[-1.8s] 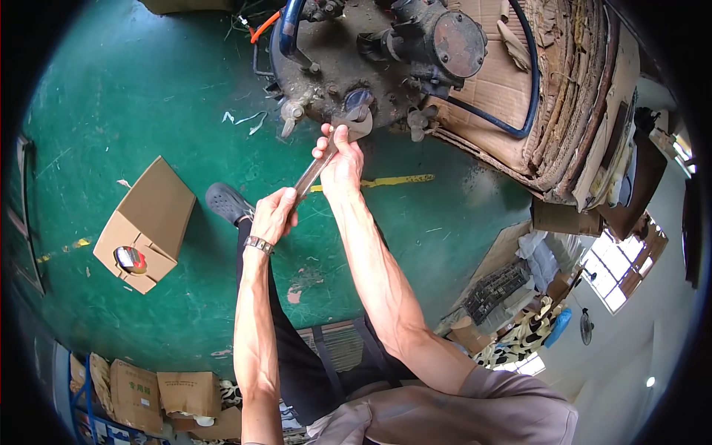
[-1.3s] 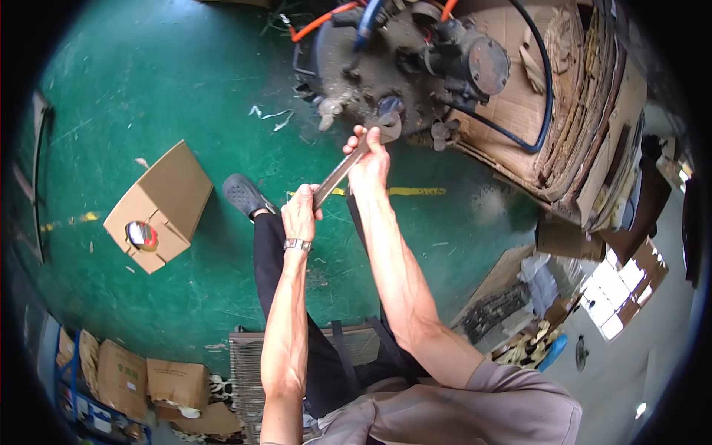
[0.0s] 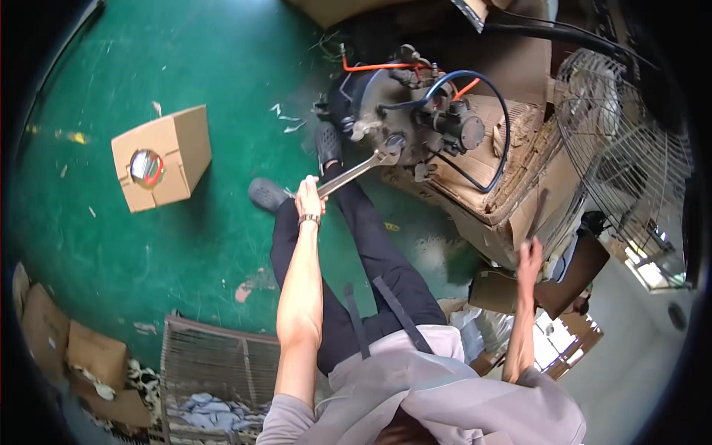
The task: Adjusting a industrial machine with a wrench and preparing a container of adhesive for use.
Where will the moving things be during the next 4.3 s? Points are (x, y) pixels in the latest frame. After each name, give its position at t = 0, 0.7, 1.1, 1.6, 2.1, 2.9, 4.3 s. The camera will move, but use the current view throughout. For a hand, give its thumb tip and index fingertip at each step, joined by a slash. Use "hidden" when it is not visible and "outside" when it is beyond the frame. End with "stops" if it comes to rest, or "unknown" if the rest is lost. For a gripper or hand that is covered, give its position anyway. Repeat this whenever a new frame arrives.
large adjustable wrench: (354, 174) (348, 176) (359, 171) (350, 181) (365, 176) (378, 186) (396, 168)
flat metal bar with pale wrapped handle: (536, 220) (331, 130) (310, 60) (282, 107) (319, 164) (374, 216) (543, 218)
round metal tank cap: (395, 144) (395, 144) (395, 144) (395, 144) (395, 144) (390, 148) (414, 148)
left hand: (310, 176)/(318, 179) (306, 178)/(317, 181) (309, 179)/(318, 182) (305, 188)/(323, 194) (315, 183)/(334, 211) (363, 221)/(362, 228) (399, 195)/(376, 180)
right hand: (524, 246)/(533, 236) (349, 169)/(334, 141) (303, 92)/(287, 76) (293, 126)/(279, 109) (337, 200)/(326, 163) (390, 244)/(391, 218) (375, 167)/(374, 179)

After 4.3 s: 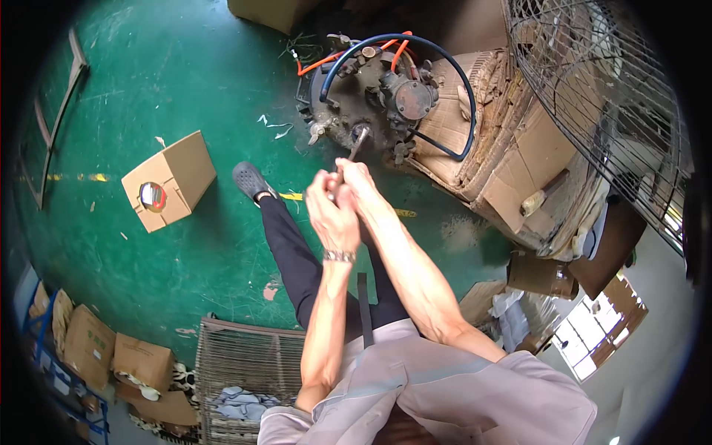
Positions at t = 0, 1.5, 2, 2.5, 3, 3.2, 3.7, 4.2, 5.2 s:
large adjustable wrench: (352, 156) (374, 184) (361, 144) (322, 129) (403, 168) (423, 204) (510, 243) hidden hidden
left hand: (342, 184)/(322, 172) (288, 228)/(302, 227) (313, 192)/(306, 172) (283, 120)/(289, 115) (338, 239)/(345, 243) (331, 219)/(339, 221) (302, 211)/(313, 213) (294, 210)/(303, 210) (252, 233)/(260, 229)
right hand: (338, 157)/(338, 170) (382, 187)/(365, 198) (352, 147)/(355, 149) (300, 120)/(292, 126) (422, 189)/(426, 184) (430, 228)/(438, 226) (501, 275)/(506, 273) (420, 232)/(425, 219) (369, 139)/(386, 149)

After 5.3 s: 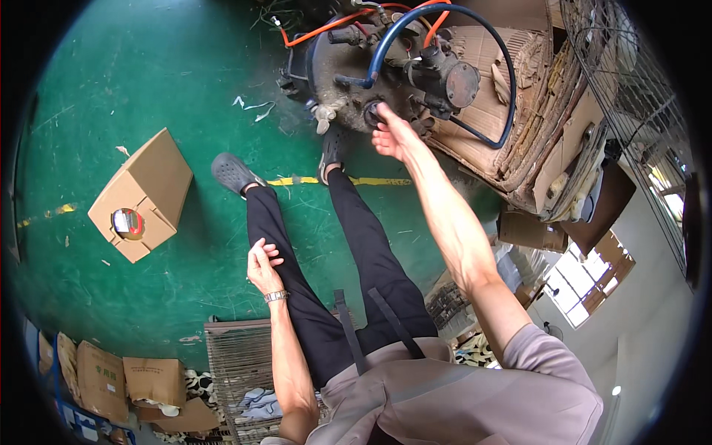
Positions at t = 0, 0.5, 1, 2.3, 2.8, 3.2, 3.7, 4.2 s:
left hand: (256, 248)/(262, 241) (264, 246)/(268, 239) (267, 244)/(270, 238) (268, 241)/(268, 234) (266, 242)/(265, 235) (243, 239)/(248, 229) (180, 256)/(177, 248) (130, 238)/(103, 244)
right hand: (382, 105)/(379, 127) (377, 121)/(388, 121) (382, 126)/(388, 112) (380, 125)/(385, 113) (379, 119)/(390, 116) (385, 146)/(395, 129) (277, 201)/(278, 192) (142, 219)/(151, 185)

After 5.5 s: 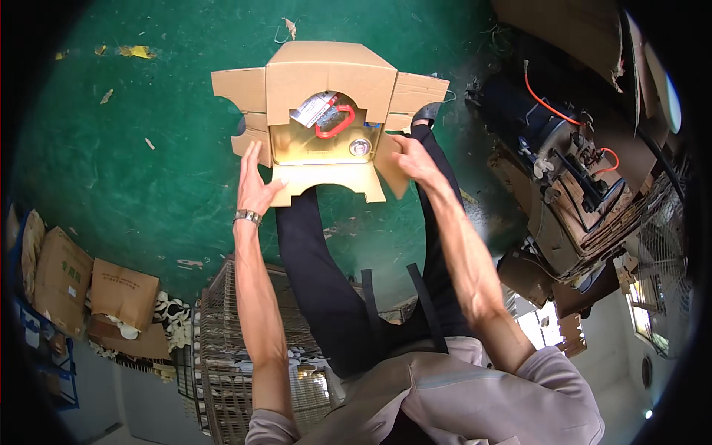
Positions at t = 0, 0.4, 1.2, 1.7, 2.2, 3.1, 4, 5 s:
cardboard carton with round cutout: (327, 120) (325, 114) (315, 115) (318, 114) (339, 98) (323, 103) (356, 112) (366, 92)
green and gold adhesive tin: (327, 130) (327, 130) (327, 130) (327, 130) (327, 130) (321, 130) (353, 289) (391, 309)
left hand: (284, 184)/(258, 145) (290, 178)/(268, 174) (274, 175)/(287, 165) (274, 173)/(290, 163) (279, 164)/(302, 146) (278, 187)/(305, 155) (275, 200)/(298, 187) (280, 141)/(281, 143)
right hand: (381, 152)/(382, 141) (391, 131)/(408, 130) (345, 56)/(350, 54) (344, 82)/(340, 82) (313, 36)/(324, 40) (332, 159)/(339, 156) (392, 372)/(398, 373) (438, 417)/(450, 422)

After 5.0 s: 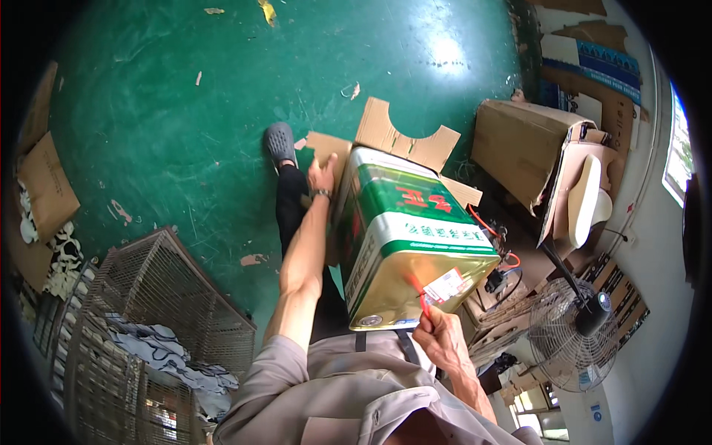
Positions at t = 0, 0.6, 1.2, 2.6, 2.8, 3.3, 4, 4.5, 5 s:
cardboard carton with round cutout: (384, 161) (250, 71) (272, 184) (511, 279) (591, 262) (608, 260) (608, 260) (608, 260) hidden
green and gold adhesive tin: (412, 239) (409, 215) (369, 134) hidden (381, 156) (381, 156) (381, 156) (381, 156) hidden
left hand: (337, 153)/(326, 156) (174, 96)/(170, 114) (197, 205)/(175, 200) (466, 245)/(445, 234) (581, 259)/(586, 239) (369, 271)/(361, 267) (463, 260)/(463, 251) (445, 348)/(446, 344) (489, 438)/(498, 436)
right hand: (422, 331)/(433, 330) (403, 260)/(410, 260) (366, 170)/(370, 157) (539, 316)/(544, 309) (590, 341)/(594, 345) (428, 305)/(427, 303) (399, 342)/(396, 339) (381, 354)/(379, 352) (364, 358)/(359, 354)

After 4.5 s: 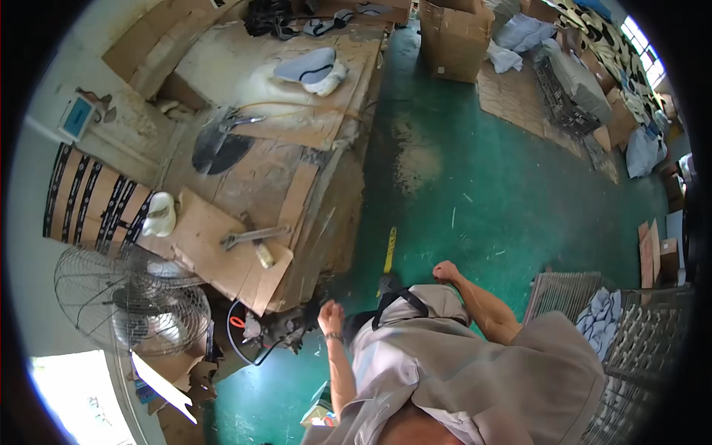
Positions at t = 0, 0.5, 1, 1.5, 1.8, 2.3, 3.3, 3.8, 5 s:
black leather-like sheet: hidden hidden hidden hidden hidden (364, 107) (373, 109) (370, 110) (378, 121)
worn open cardboard box of supplies: hidden hidden hidden hidden (377, 90) (372, 98) (382, 86) (389, 77) (389, 77)
left hand: (336, 301)/(334, 297) (250, 26)/(223, 15) (239, 32)/(224, 45) (422, 36)/(414, 37) (391, 104)/(383, 98) (376, 120)/(372, 113) (382, 118)/(370, 109) (370, 110)/(364, 110) (373, 115)/(361, 114)
right hand: (435, 274)/(435, 277) (464, 256)/(466, 260) (478, 166)/(475, 166) (462, 117)/(461, 119) (447, 126)/(445, 127) (444, 143)/(442, 146) (439, 136)/(438, 138) (438, 133)/(437, 136) (370, 106)/(368, 108)

